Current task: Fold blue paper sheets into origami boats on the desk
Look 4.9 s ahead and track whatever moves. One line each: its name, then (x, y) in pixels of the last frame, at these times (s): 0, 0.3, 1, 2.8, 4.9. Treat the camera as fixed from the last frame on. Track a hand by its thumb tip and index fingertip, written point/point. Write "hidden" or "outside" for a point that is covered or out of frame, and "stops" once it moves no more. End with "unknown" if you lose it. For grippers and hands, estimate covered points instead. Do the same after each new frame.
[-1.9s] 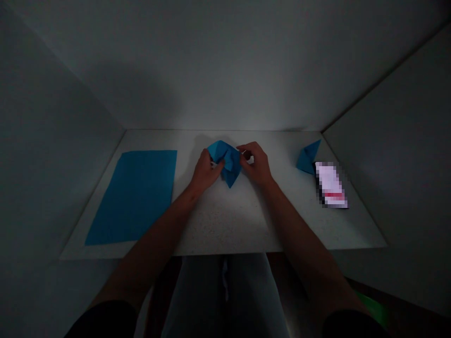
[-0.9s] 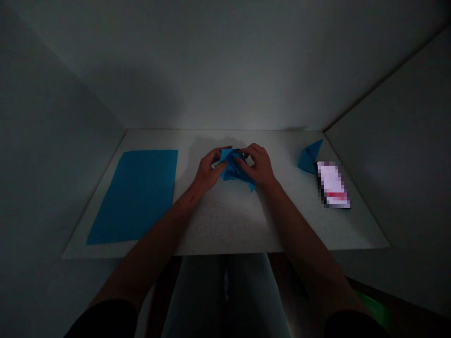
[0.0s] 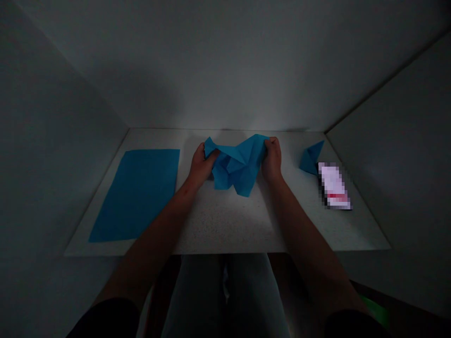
blue paper sheet: (237, 165) (236, 163) (235, 156) hidden (145, 189)
blue paper sheet: (311, 159) (311, 159) (311, 159) (311, 159) (270, 148)
left hand: (219, 150)/(215, 148) (219, 146)/(219, 148) (211, 144)/(211, 144) unknown
right hand: (268, 138)/(265, 147) (265, 138)/(263, 143) (267, 138)/(266, 142) (262, 146)/(266, 138) unknown

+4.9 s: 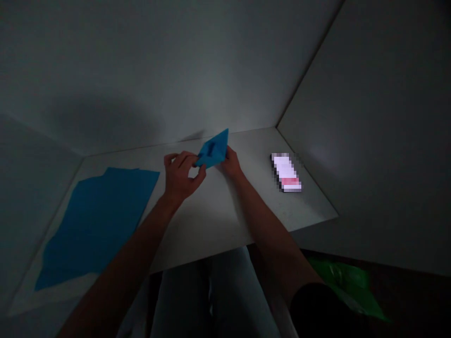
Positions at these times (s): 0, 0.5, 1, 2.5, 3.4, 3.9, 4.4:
blue paper sheet: (214, 151) (200, 160) (190, 175) (192, 180) (191, 170) (187, 170) (193, 173)
left hand: (207, 166)/(205, 165) (203, 179)/(202, 178) (186, 163)/(185, 154) (185, 165)/(185, 167) (188, 165)/(185, 165) (173, 156)/(177, 163) (188, 168)/(189, 158)

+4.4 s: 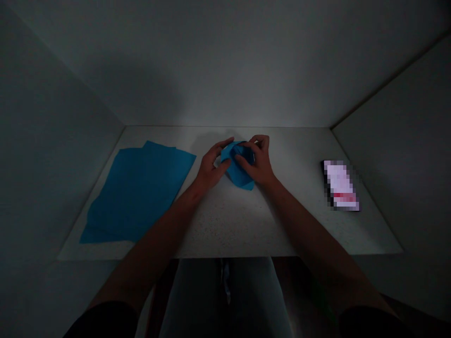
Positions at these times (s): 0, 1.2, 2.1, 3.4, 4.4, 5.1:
blue paper sheet: (238, 164) (243, 163) (234, 154) (146, 174) (140, 191) (154, 184)
left hand: (233, 158)/(234, 147) (221, 143)/(217, 151) (210, 140)/(211, 139) (122, 195)/(86, 183) (168, 184)/(151, 167) (149, 174)/(137, 169)
right hand: (235, 157)/(238, 145) (275, 132)/(274, 134) (270, 132)/(268, 133) (263, 137)/(268, 132) (260, 138)/(262, 139) (259, 203)/(258, 197)

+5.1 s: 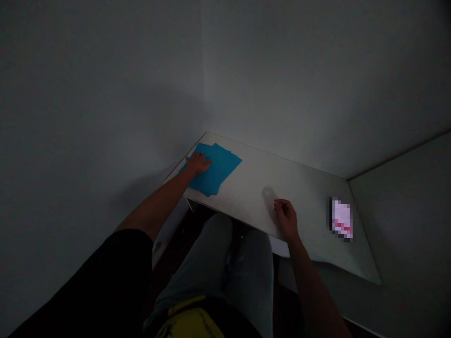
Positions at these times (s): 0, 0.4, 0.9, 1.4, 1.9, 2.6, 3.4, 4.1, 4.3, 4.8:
blue paper sheet: (209, 169) (209, 169) (208, 169) (208, 169) (224, 172) (255, 178) (258, 204) (274, 204) (283, 199) (269, 205)
right hand: (276, 202)/(276, 202) (272, 203)/(272, 204) (270, 203)/(270, 204) (268, 204)/(268, 205) (269, 204)/(268, 205) (279, 200)/(277, 193) (280, 213)/(280, 203) (302, 209)/(302, 199) (307, 208)/(306, 197) (308, 200)/(305, 203)

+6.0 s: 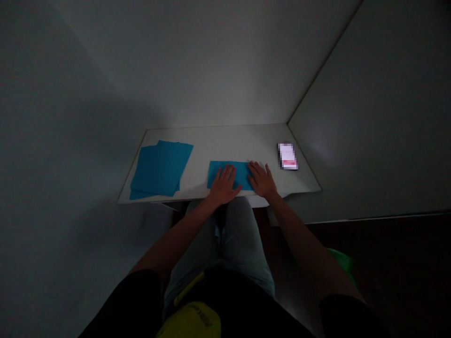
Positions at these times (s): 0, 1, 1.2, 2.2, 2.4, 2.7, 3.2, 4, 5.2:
blue paper sheet: (232, 175) (224, 171) (224, 172) (225, 171) (225, 172) (222, 171) (224, 176) (228, 179) (229, 184)
left hand: (238, 185)/(234, 169) (216, 174)/(201, 159) (222, 179)/(223, 167) (229, 184)/(235, 176) (230, 186)/(235, 177) (231, 186)/(233, 176) (215, 167)/(211, 158) (229, 194)/(227, 176) (222, 187)/(225, 177)
right hand: (248, 176)/(246, 164) (251, 170)/(250, 164) (249, 172)/(248, 168) (241, 161)/(245, 169) (238, 166)/(245, 171) (239, 165)/(236, 170) (239, 179)/(231, 175) (237, 184)/(230, 178) (238, 182)/(230, 173)

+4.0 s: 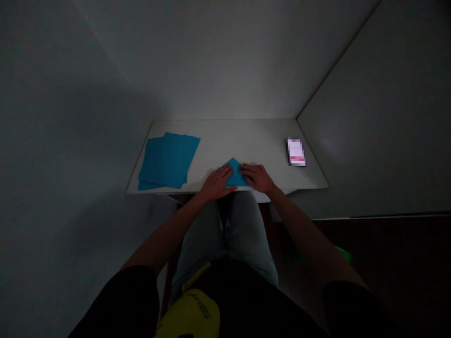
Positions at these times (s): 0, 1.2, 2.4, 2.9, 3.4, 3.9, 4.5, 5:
blue paper sheet: (235, 174) (236, 178) (235, 183) (233, 173) (236, 181) (234, 181) (232, 182) (236, 182)
left hand: (236, 188)/(234, 170) (229, 181)/(232, 171) (218, 182)/(221, 178) (217, 171)/(214, 160) (217, 191)/(221, 180) (218, 178)/(216, 167) (217, 176)/(215, 164) (219, 183)/(216, 172)
right hand: (244, 179)/(237, 172) (245, 176)/(237, 168) (251, 184)/(247, 180) (247, 170)/(249, 158) (249, 176)/(244, 174) (248, 188)/(244, 176) (249, 183)/(247, 178) (252, 177)/(251, 172)

